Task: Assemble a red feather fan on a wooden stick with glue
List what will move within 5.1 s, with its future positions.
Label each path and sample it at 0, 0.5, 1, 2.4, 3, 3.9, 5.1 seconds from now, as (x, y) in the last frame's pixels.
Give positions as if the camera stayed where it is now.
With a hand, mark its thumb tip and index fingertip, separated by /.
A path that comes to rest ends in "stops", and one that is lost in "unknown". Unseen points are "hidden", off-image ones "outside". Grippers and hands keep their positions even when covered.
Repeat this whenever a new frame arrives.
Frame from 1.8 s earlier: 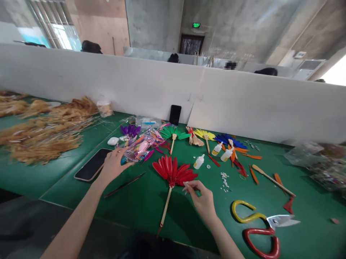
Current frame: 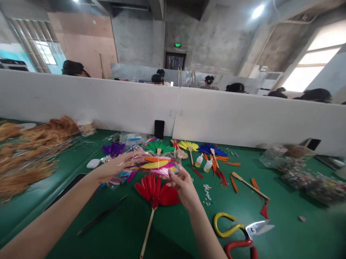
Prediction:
clear plastic bag of colored feathers: (159, 165) (161, 185) (161, 194) (177, 194) (173, 199) (118, 170) (118, 170)
single red feather: hidden hidden hidden hidden hidden (93, 181) (158, 178)
left hand: (138, 163)/(145, 155) (150, 171)/(157, 174) (154, 178)/(157, 182) (154, 204)/(158, 197) (144, 197)/(145, 203) (52, 194)/(62, 200) (166, 175)/(164, 178)
right hand: (171, 172)/(170, 167) (180, 185)/(174, 183) (172, 199)/(169, 193) (191, 200)/(187, 197) (179, 216)/(176, 210) (132, 192)/(137, 180) (167, 217)/(166, 204)

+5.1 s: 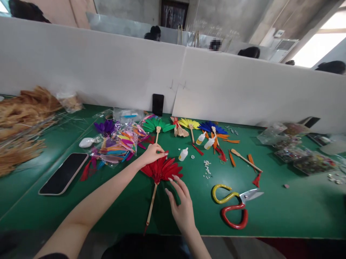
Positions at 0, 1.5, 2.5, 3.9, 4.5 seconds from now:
single red feather: (158, 156) (158, 150) (117, 185) (156, 171) hidden
small white glue bottle with yellow label: (183, 154) (183, 154) (187, 150) (165, 172) (167, 164)
left hand: (167, 153)/(165, 156) (165, 149)/(164, 150) (139, 156)/(137, 158) (161, 177)/(163, 168) (163, 175)/(168, 167)
right hand: (170, 192)/(169, 181) (165, 185)/(167, 171) (184, 151)/(184, 147) (161, 163)/(168, 165) (162, 168)/(169, 170)

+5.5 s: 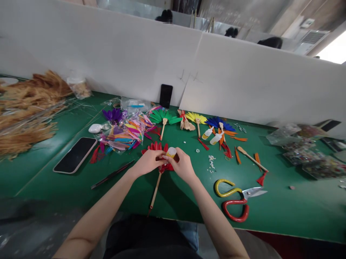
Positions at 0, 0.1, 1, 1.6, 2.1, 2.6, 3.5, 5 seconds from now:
single red feather: hidden hidden hidden hidden hidden hidden (156, 153) (140, 166)
left hand: (168, 162)/(168, 160) (167, 161)/(166, 161) (167, 161)/(167, 160) (167, 161)/(167, 160) (166, 161)/(165, 162) (163, 162)/(162, 163) (161, 156)/(163, 151) (149, 163)/(152, 161)

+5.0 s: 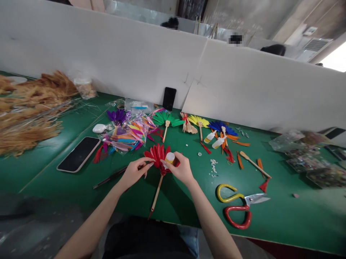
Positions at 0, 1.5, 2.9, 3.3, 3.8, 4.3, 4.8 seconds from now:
single red feather: (143, 167) hidden hidden hidden (155, 157) hidden hidden
small white glue bottle with yellow label: (170, 159) (169, 159) (166, 158) (167, 159) (176, 157) (189, 150) (203, 139)
left hand: (152, 165)/(154, 162) (164, 164)/(161, 168) (164, 164)/(159, 164) (164, 165)/(159, 164) (164, 160)/(166, 158) (149, 160)/(147, 168) (154, 162)/(148, 169)
right hand: (163, 161)/(172, 163) (163, 162)/(171, 165) (160, 161)/(170, 165) (160, 161)/(170, 165) (170, 159)/(177, 163) (193, 150)/(188, 153) (208, 148)/(199, 142)

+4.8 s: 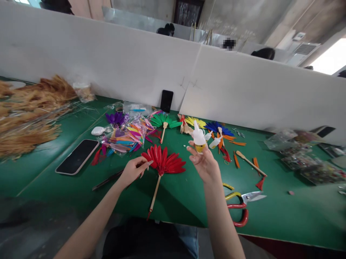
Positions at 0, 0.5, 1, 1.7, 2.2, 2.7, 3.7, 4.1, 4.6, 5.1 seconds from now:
single red feather: hidden hidden (145, 169) (166, 152) (170, 154) (178, 160) (179, 168) stops
small white glue bottle with yellow label: (198, 138) (197, 137) (185, 146) stops
left hand: (152, 162)/(147, 170) (150, 162)/(146, 170) (154, 157)/(150, 164) (174, 142)/(171, 150) (178, 143)/(175, 151) (169, 146)/(169, 148) (173, 218)/(168, 218) stops
right hand: (203, 147)/(195, 141) (198, 142)/(192, 138) (180, 149)/(185, 147) (177, 164)/(178, 161) (165, 162)/(166, 163) (170, 164)/(170, 163) (171, 168)/(170, 173) stops

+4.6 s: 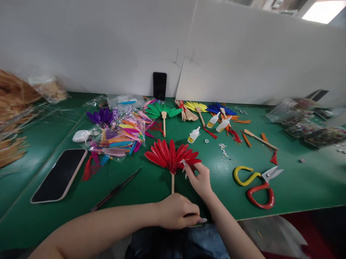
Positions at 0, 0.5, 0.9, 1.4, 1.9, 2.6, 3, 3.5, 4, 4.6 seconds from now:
single red feather: (193, 162) (193, 162) (191, 164) (191, 166) (195, 164) (194, 163) (203, 155) (193, 150) (185, 149) (179, 149)
left hand: (202, 223)/(195, 224) (202, 222)/(195, 224) (202, 222)/(195, 224) (201, 222)/(194, 223) (202, 223)/(194, 223) (202, 223)/(195, 224) (202, 223)/(194, 224) (201, 222)/(194, 224) (186, 144)/(183, 142) (186, 142)/(178, 144)
right hand: (185, 164)/(184, 170) (185, 164)/(184, 170) (184, 165)/(180, 164) (184, 167)/(181, 166) (187, 164)/(183, 162) (187, 164)/(184, 166) (194, 157)/(191, 162) (189, 153)/(192, 161) (183, 153)/(186, 161) (194, 170)/(191, 161)

